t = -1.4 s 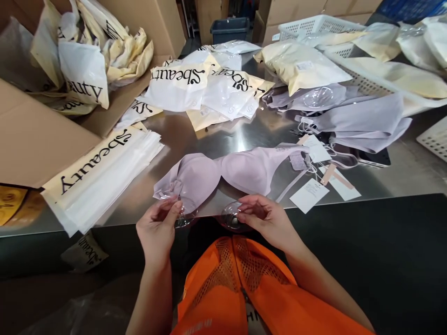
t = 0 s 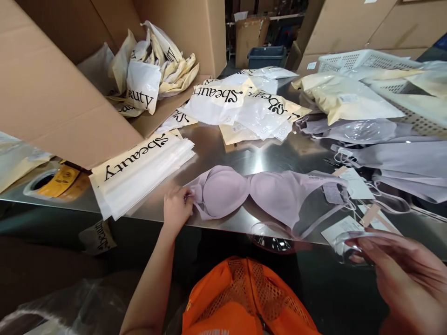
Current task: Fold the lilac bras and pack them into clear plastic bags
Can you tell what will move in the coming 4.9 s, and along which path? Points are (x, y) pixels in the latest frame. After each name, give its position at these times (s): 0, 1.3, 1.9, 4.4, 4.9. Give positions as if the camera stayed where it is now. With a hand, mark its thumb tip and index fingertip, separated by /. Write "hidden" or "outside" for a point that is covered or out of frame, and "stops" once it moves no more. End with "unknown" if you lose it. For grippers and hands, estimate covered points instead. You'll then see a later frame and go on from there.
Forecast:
lilac bra with tags: (250, 191) (250, 191) (255, 195) (236, 187) (246, 187)
clear plastic cup insert: (269, 238) (269, 238) (269, 238) (217, 197) (231, 202)
clear plastic cup insert: (355, 248) (290, 196) (287, 195) (264, 196) (277, 197)
left hand: (193, 192)/(192, 194) (225, 171)/(227, 178) (205, 150)/(209, 151) unknown
right hand: (355, 239)/(367, 234) (285, 193)/(300, 190) (286, 195)/(304, 191) (326, 175)/(330, 176) (355, 170)/(384, 170)

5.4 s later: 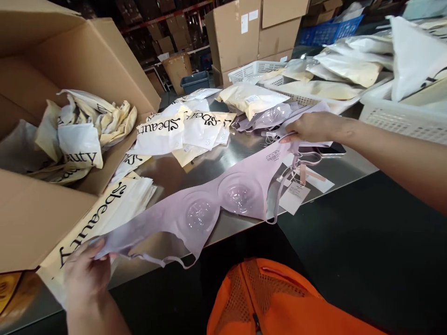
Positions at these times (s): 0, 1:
left hand: (110, 237)/(104, 259) (219, 182)/(217, 195)
right hand: (281, 127)/(295, 132) (258, 177)/(253, 167)

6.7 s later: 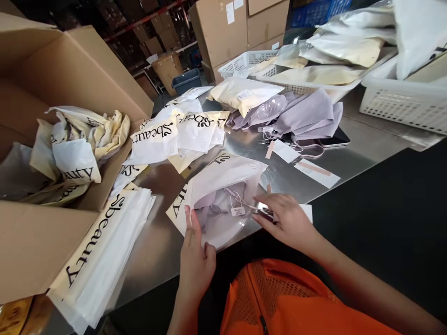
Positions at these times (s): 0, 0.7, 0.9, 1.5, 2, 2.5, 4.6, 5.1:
lilac bra with tags: (215, 209) (222, 208) (220, 209) (214, 211) (196, 225) hidden hidden hidden
frosted Sbeauty plastic bag: (217, 194) (216, 195) (217, 202) (215, 199) (206, 210) (209, 217) outside hidden
left hand: (203, 240)/(193, 210) (216, 251)/(222, 227) (195, 271)/(197, 281) (170, 253)/(177, 263) (255, 231)/(269, 257) (169, 247)/(174, 266) unknown
right hand: (252, 218)/(248, 200) (218, 182)/(215, 181) (231, 207)/(229, 210) (268, 182)/(267, 195) (252, 230)/(273, 242) (268, 220)/(293, 238) outside unknown

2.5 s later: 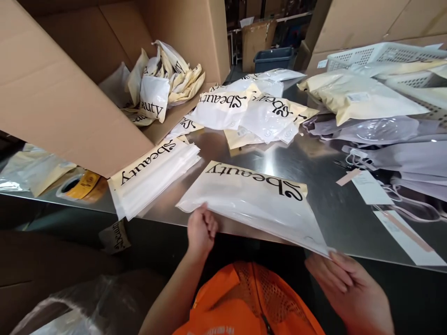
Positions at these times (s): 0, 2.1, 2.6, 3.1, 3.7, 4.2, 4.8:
frosted Sbeauty plastic bag: (255, 203) outside hidden hidden hidden hidden hidden
frosted Sbeauty bag with barcode label: (271, 118) (271, 118) (271, 118) (271, 118) (273, 118) (257, 141) (249, 208)

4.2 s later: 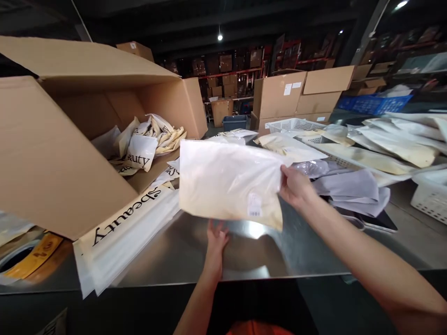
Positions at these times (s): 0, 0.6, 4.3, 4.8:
frosted Sbeauty bag with barcode label: (232, 182) (239, 244) (271, 236) (246, 226)
left hand: (222, 229)/(215, 218) (239, 265)/(237, 239) (257, 270)/(255, 233) (215, 210)/(218, 193)
right hand: (278, 166)/(275, 165) (301, 267)/(299, 262) (249, 231)/(249, 228) unknown

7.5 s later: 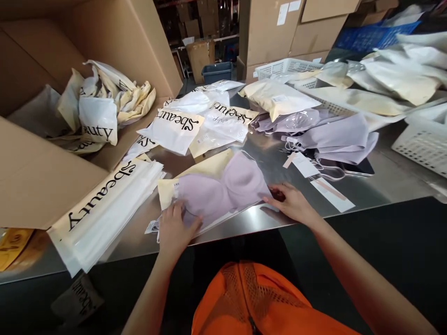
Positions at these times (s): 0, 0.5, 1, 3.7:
lilac bra with tags: (223, 191) (229, 187) (246, 190) (234, 206)
left hand: (198, 216)/(185, 202) (177, 210)/(175, 214) (232, 235)/(245, 237) unknown
right hand: (264, 198)/(267, 192) (288, 178)/(283, 168) (295, 201)/(301, 199) (305, 191)/(287, 199)

